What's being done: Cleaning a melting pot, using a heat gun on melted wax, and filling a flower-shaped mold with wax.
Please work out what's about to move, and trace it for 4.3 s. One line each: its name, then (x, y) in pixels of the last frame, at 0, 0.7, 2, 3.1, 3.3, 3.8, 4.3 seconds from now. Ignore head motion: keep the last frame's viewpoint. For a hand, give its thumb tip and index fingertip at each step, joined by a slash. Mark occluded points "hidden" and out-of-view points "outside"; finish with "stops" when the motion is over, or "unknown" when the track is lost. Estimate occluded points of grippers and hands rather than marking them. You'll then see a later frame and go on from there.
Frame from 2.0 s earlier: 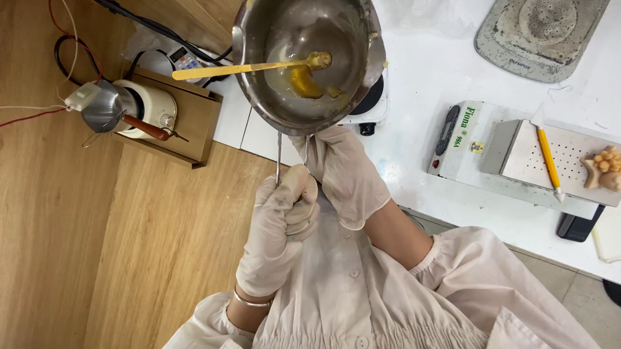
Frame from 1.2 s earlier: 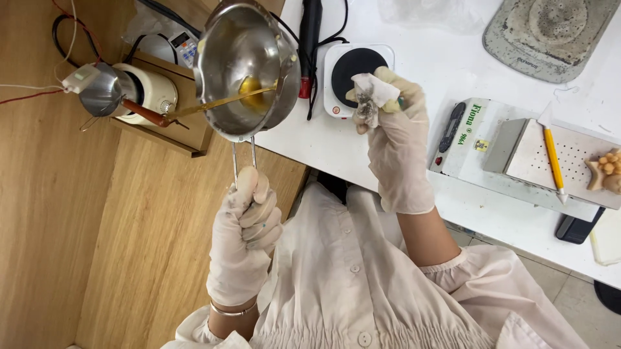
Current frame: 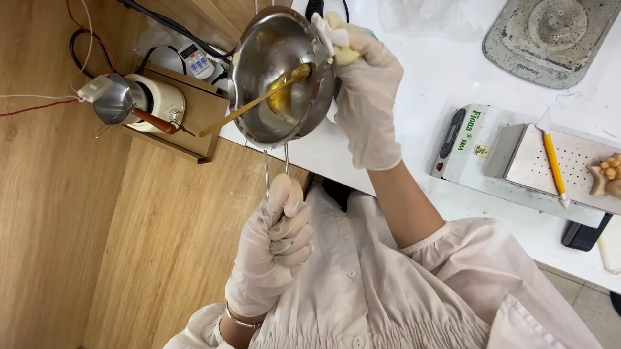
steel melting pot: (283, 78) (276, 59) (293, 105) (286, 89) (272, 90) (275, 99) (240, 107)
crumpled white tissue: (330, 39) (335, 82) (329, 58) (335, 63) (328, 89) (312, 157) (397, 154)
left hand: (278, 184)/(284, 213) (291, 173)/(289, 192) (307, 185)/(306, 205) (291, 182)/(297, 207) (291, 185)/(288, 204) (288, 180)/(296, 203) (265, 186)/(268, 205)
right hand: (338, 37)/(342, 28) (326, 86)/(324, 85) (337, 58)/(328, 50) (342, 78)/(339, 77) (327, 97)/(330, 94) (313, 164)/(303, 159) (395, 163)/(403, 146)

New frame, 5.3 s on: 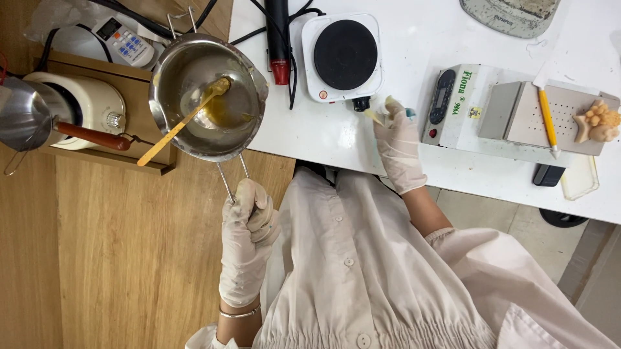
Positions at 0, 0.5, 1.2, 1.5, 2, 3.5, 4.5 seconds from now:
steel melting pot: (209, 98) (222, 94) (208, 112) (193, 129) (196, 122) (194, 121) (205, 117)
crumpled white tissue: (380, 116) (400, 116) (391, 103) (372, 44) (343, 45) (300, 46) (387, 100)
left hand: (241, 193)/(252, 210) (240, 190)/(257, 210) (242, 199)/(262, 214) (239, 213)/(259, 224) (234, 212)/(259, 221) (234, 212)/(254, 224) (244, 210)/(258, 225)
right hand: (371, 111)/(384, 104) (412, 119)/(405, 104) (384, 107)/(396, 97) (376, 44)/(377, 49) (356, 44)/(352, 43) (317, 41)/(313, 30) (333, 103)/(343, 111)

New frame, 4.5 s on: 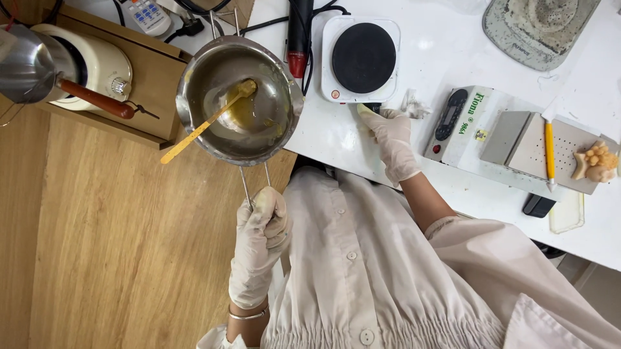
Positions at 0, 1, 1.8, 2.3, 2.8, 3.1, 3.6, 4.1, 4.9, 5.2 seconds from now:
steel melting pot: (240, 100) (374, 46) (364, 66) (365, 69) (372, 75) (372, 77) (371, 68) (362, 60) stops
wooden stir stick: (208, 123) (336, 61) (399, 70) (402, 59) (388, 67) (379, 74) (374, 65) (381, 59) (374, 95) (356, 103)
left hand: (265, 200)/(275, 217) (352, 126)/(346, 147) (348, 141)/(345, 156) (336, 138)/(329, 158) (337, 144)/(329, 163) (336, 143)/(327, 161) (334, 131)/(326, 151) (334, 126)/(329, 145) (336, 134)/(338, 140) (341, 129)/(339, 143)
right hand: (357, 107)/(364, 116) (320, 78)/(346, 11) (398, 83)/(402, 75) (417, 67)/(411, 49) (400, 62)/(407, 31) (417, 66)/(404, 51) (407, 52)/(397, 36) (417, 50)/(403, 37) (391, 118)/(387, 116) (372, 119)/(367, 116)

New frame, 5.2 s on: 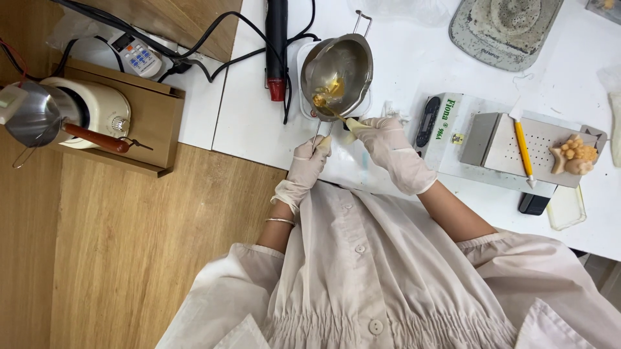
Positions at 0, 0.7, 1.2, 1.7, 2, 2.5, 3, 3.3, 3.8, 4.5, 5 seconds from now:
steel melting pot: (338, 77) (335, 75) (336, 76) (334, 71) (375, 96) (383, 150) (330, 174) (289, 182) stops
wooden stir stick: (339, 115) (336, 110) (330, 110) (363, 84) (391, 96) (390, 158) (307, 187) stops
crumpled white tissue: (393, 111) (393, 111) (393, 111) (393, 111) (393, 111) (393, 111) (393, 111) (393, 111) (393, 111) (389, 112) (375, 134)
left hand: (328, 142)/(328, 154) (325, 149)/(330, 149) (329, 142)/(330, 153) (330, 142)/(333, 155) (352, 156)/(348, 172) (352, 199)/(344, 217) (305, 232)/(300, 247) (272, 251)/(272, 263) (272, 242)/(271, 261) stops
right hand: (356, 129)/(352, 127) (352, 129)/(348, 131) (343, 132)/(340, 132) (378, 95)/(383, 98) (392, 94)/(406, 92) (388, 167)/(389, 164) (381, 177)/(372, 172) (403, 137)/(406, 135) (400, 155)/(409, 149) (389, 110)/(395, 103) (403, 109)/(396, 102)

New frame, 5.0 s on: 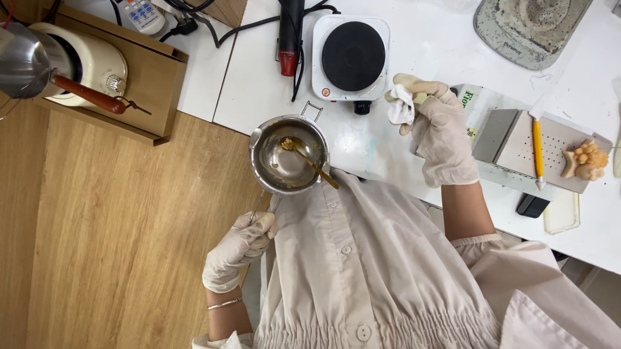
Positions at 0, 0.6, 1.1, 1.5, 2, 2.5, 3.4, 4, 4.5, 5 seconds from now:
steel melting pot: (289, 154) (279, 160) (279, 163) (279, 163) (278, 163) (273, 165) (275, 163) (277, 158) (273, 160) (321, 72)
crumpled white tissue: (400, 106) (350, 40) (323, 66) (368, 43) (320, 118) (330, 122) (359, 91) (361, 136) (397, 121) (395, 123)
left hand: (269, 216)/(267, 235) (265, 224)/(265, 242) (266, 226)/(267, 245) (266, 225)/(265, 245) (265, 226)/(265, 245) (264, 227)/(263, 245) (263, 225)/(263, 245) (264, 223)/(265, 242) (262, 224)/(262, 245) (306, 143)/(306, 164)
right hand: (418, 94)/(413, 86) (363, 43)/(356, 37) (333, 76)/(324, 60) (371, 57)/(363, 55) (329, 114)/(326, 105) (335, 117)/(333, 121) (365, 106)/(361, 100) (355, 114)/(361, 119) (397, 118)/(414, 97) (357, 142)/(383, 79)

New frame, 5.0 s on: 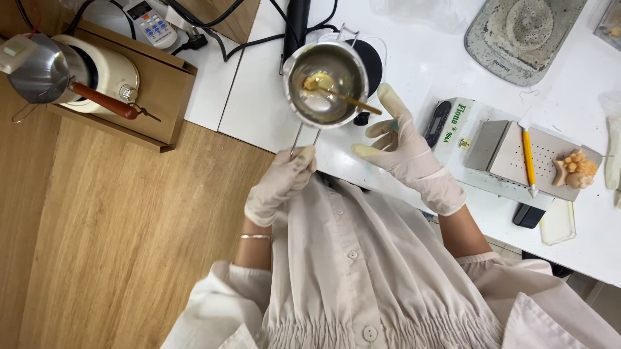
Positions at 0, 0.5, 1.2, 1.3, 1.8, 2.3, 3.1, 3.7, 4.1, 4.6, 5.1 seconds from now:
steel melting pot: (325, 84) (357, 65) (355, 66) (354, 65) (357, 63) (354, 66) (358, 69) (357, 68) (357, 68) (359, 73) (365, 76)
wooden stir stick: (343, 98) (364, 76) (353, 84) (363, 90) (359, 66) (365, 61) (367, 56) (356, 74) (359, 71) (390, 69) (393, 85)
left hand: (311, 150)/(310, 170) (340, 127)/(339, 146) (338, 126)/(340, 138) (335, 127)/(335, 131) (332, 129)/(335, 130) (334, 136)/(336, 137) (335, 138)/(336, 142) (337, 134)/(337, 145) (336, 134)/(336, 146) (339, 140)/(335, 148) (342, 143)/(337, 150)
right hand: (359, 149)/(383, 91) (377, 93)/(400, 68) (362, 84)/(361, 78) (374, 87)/(371, 82) (387, 81)/(372, 71) (376, 68)/(375, 72) (389, 56)/(389, 55) (390, 62)/(380, 58) (388, 63)/(384, 63) (396, 68)/(397, 72) (413, 94)/(416, 72)

